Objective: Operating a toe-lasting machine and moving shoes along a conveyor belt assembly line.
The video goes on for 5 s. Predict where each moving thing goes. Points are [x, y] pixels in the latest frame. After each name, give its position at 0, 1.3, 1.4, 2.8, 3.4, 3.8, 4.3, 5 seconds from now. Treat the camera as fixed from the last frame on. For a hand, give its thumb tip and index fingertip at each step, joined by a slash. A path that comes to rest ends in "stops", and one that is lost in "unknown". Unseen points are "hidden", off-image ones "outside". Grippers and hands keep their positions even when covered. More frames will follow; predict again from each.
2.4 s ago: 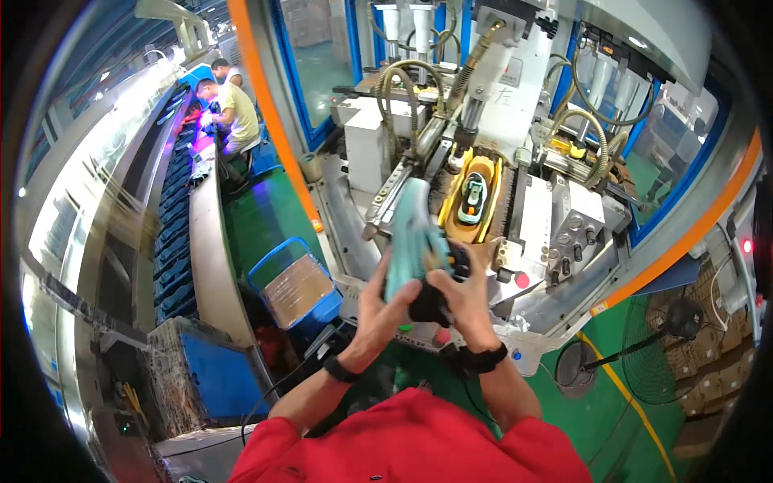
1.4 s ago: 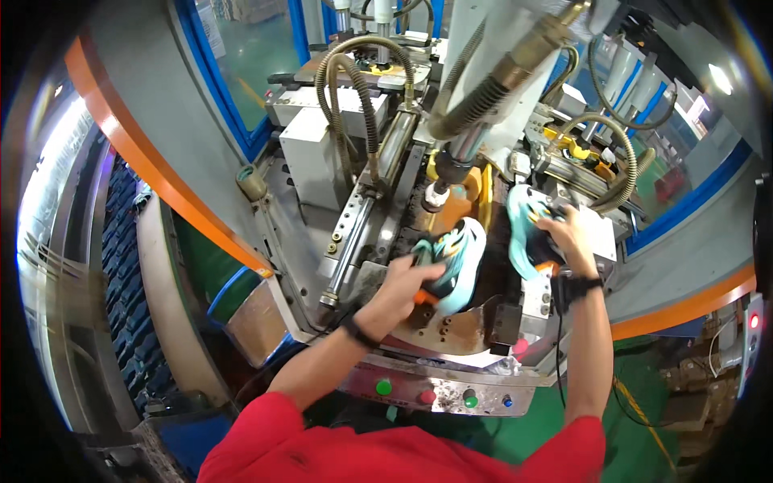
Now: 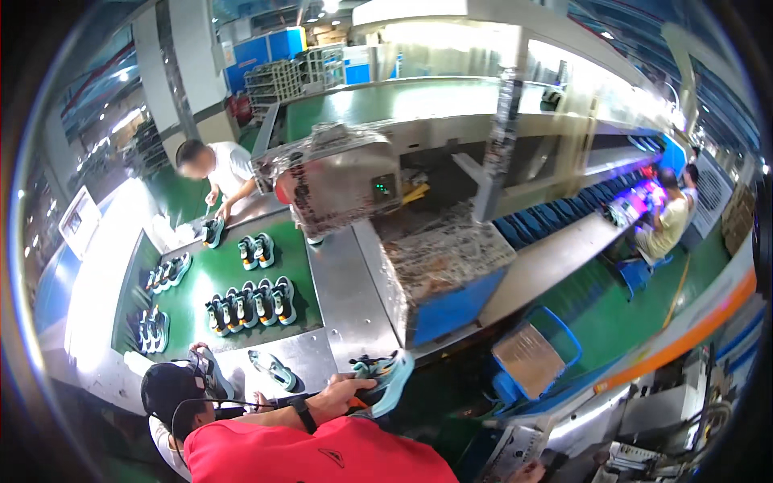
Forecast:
black and mint sneaker: [382, 380] hidden hidden [298, 213] [298, 213] [282, 218] hidden hidden
black and mint sneaker: [265, 250] hidden hidden [286, 243] [278, 238] stops
black and mint sneaker: [551, 101] [551, 101] [551, 101] [551, 101] [551, 101] [551, 101] [551, 101] [405, 102]
left hand: [375, 383]/[374, 383] [358, 321]/[365, 326] [364, 323]/[369, 330] [290, 256]/[276, 253] [321, 224]/[299, 216] [301, 233]/[290, 231] [246, 178]/[243, 177] [392, 114]/[383, 88]
right hand: [533, 461]/[536, 460] [517, 245]/[523, 255] [516, 244]/[521, 254] [512, 227]/[525, 233] [463, 216]/[478, 220] [456, 216]/[470, 218] [525, 258]/[528, 268] [493, 250]/[500, 243]

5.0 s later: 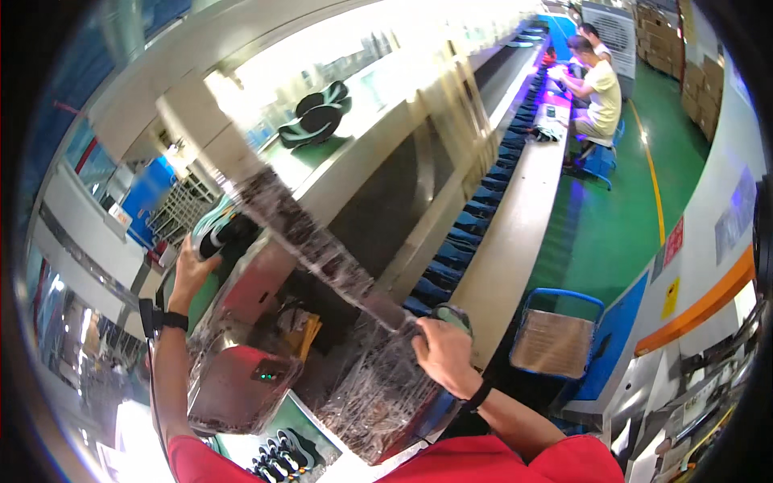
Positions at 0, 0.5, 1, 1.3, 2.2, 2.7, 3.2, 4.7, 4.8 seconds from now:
black and mint sneaker: [222, 229] [213, 244] [280, 338] [387, 362] [419, 341] [422, 340] [410, 327] [379, 355] [379, 355]
left hand: [217, 260]/[195, 233] [194, 257]/[182, 258] [204, 334]/[205, 323] [342, 358]/[335, 344] [377, 404]/[347, 378] [377, 404]/[355, 382] [376, 403]/[358, 385] stops
right hand: [419, 336]/[423, 323] [417, 341]/[422, 324] [385, 389]/[396, 324] [396, 401]/[401, 358] [371, 380]/[369, 337] [375, 370]/[380, 333] [377, 365]/[389, 326] [371, 366]/[381, 324] [375, 367]/[388, 324]

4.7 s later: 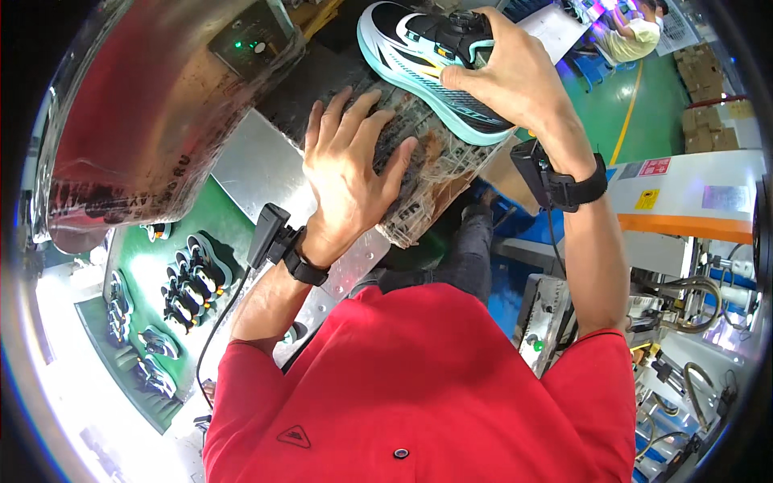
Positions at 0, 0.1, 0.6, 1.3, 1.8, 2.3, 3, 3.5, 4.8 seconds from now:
black and mint sneaker: [435, 66] [433, 67] [438, 72] [437, 68] [405, 71] [414, 65] stops
left hand: [406, 143]/[389, 114] [406, 142]/[391, 113] [412, 139]/[400, 115] [418, 139]/[403, 115] [426, 153]/[351, 66] [329, 194]/[283, 175] unknown
right hand: [444, 67]/[470, 22] [449, 70]/[476, 26] [455, 67]/[483, 27] [457, 68]/[482, 26] [396, 48]/[425, 28] [551, 145]/[560, 135] [542, 148]/[549, 148] [532, 158]/[540, 151] [538, 216]/[536, 210]

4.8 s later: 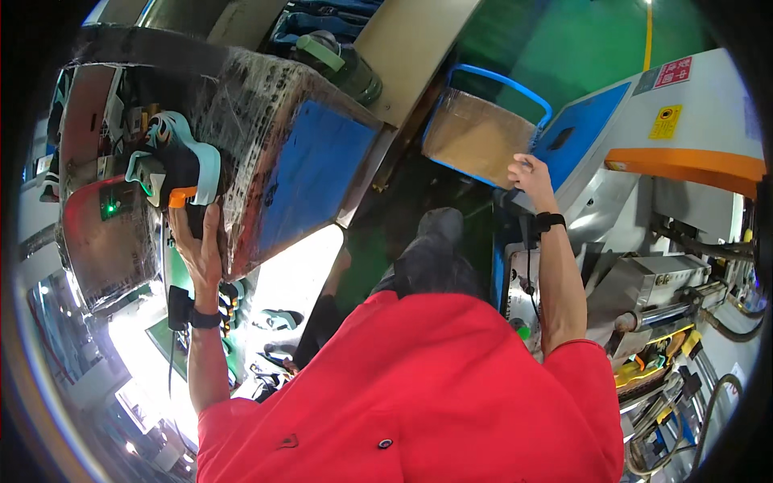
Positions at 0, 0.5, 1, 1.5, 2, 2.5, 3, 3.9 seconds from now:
black and mint sneaker: [176, 162] [176, 162] [176, 162] [176, 162] [176, 162] [176, 162] [155, 154] [594, 407]
left hand: [210, 207]/[181, 191] [211, 204]/[182, 190] [212, 205]/[185, 190] [215, 203]/[191, 194] [217, 204]/[191, 189] [231, 202]/[193, 182] [222, 215]/[192, 194] [606, 400]/[619, 369]
right hand: [513, 166]/[513, 158] [514, 169]/[515, 161] [506, 175]/[507, 166] [507, 169]/[506, 161] [509, 149]/[508, 141] [433, 57]/[429, 34] [178, 161]/[170, 124] [569, 429]/[592, 424]

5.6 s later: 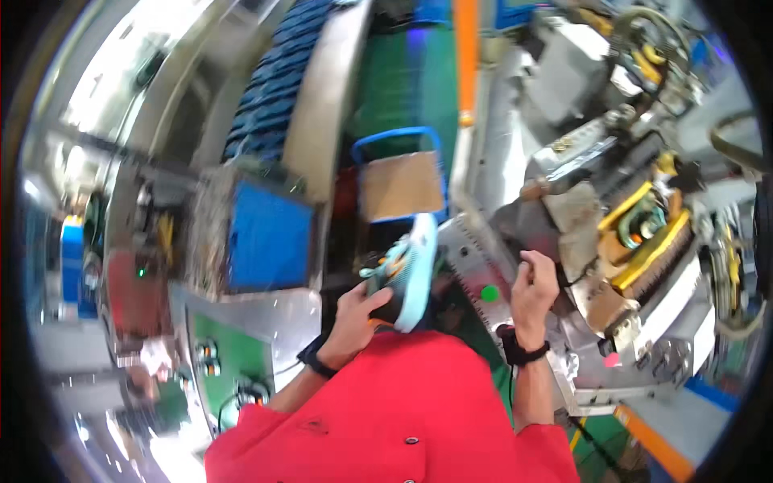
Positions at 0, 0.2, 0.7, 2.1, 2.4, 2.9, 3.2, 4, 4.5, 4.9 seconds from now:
black and mint sneaker: [402, 275] [387, 317] [287, 356] [248, 384] stops
black and mint sneaker: [90, 280] [90, 280] [90, 280] [91, 281] [202, 316] [599, 359] [626, 407] [676, 300] [659, 260] [661, 262]
black and mint sneaker: hidden hidden hidden hidden hidden [690, 383] [690, 383] [682, 312] [460, 279] [415, 389]
left hand: [387, 294]/[392, 283] [380, 324]/[382, 316] [292, 352]/[297, 354] [223, 334]/[230, 324] [172, 300]/[214, 312] [584, 391]/[603, 331] [660, 332]/[654, 309] [611, 309]/[610, 289] [393, 306]/[397, 285] [403, 369]/[406, 356]
right hand: [528, 262]/[530, 250] [489, 263]/[490, 254] [385, 172]/[385, 161] [84, 245]/[57, 250] [201, 286]/[160, 275] [591, 384]/[612, 366] [617, 434]/[628, 429] [694, 298]/[697, 305] [658, 253]/[670, 246] [501, 301]/[502, 293]

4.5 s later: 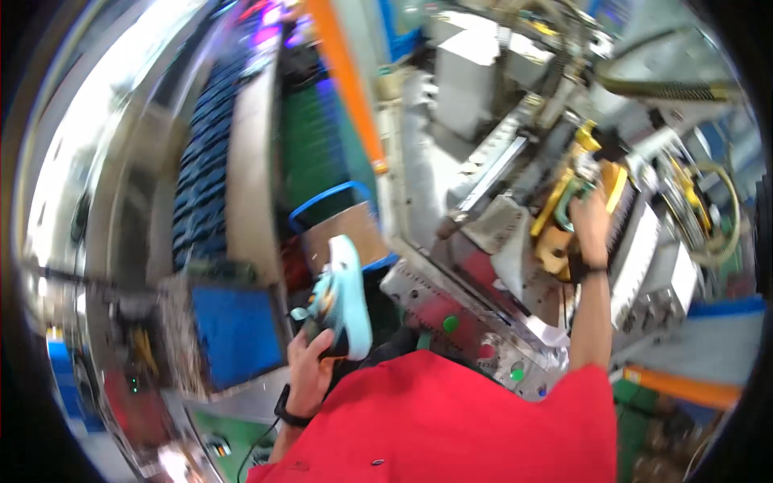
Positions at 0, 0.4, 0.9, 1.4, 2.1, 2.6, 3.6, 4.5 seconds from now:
black and mint sneaker: [338, 302] [354, 395] [266, 442] [216, 448] [197, 453] hidden hidden hidden
black and mint sneaker: [91, 383] [91, 383] [91, 383] [91, 383] [90, 376] [75, 399] [591, 370] [604, 243]
black and mint sneaker: hidden hidden hidden hidden hidden hidden [620, 280] [540, 309]
left hand: [328, 338]/[328, 321] [366, 388]/[367, 377] [296, 423]/[300, 420] [232, 431]/[238, 432] [261, 405]/[266, 400] [202, 440]/[183, 416] [582, 315]/[570, 306] [507, 326]/[504, 303]
right hand: [571, 198]/[582, 185] [443, 303]/[441, 296] [319, 259]/[313, 250] [79, 354]/[72, 358] [90, 383]/[82, 379] unknown

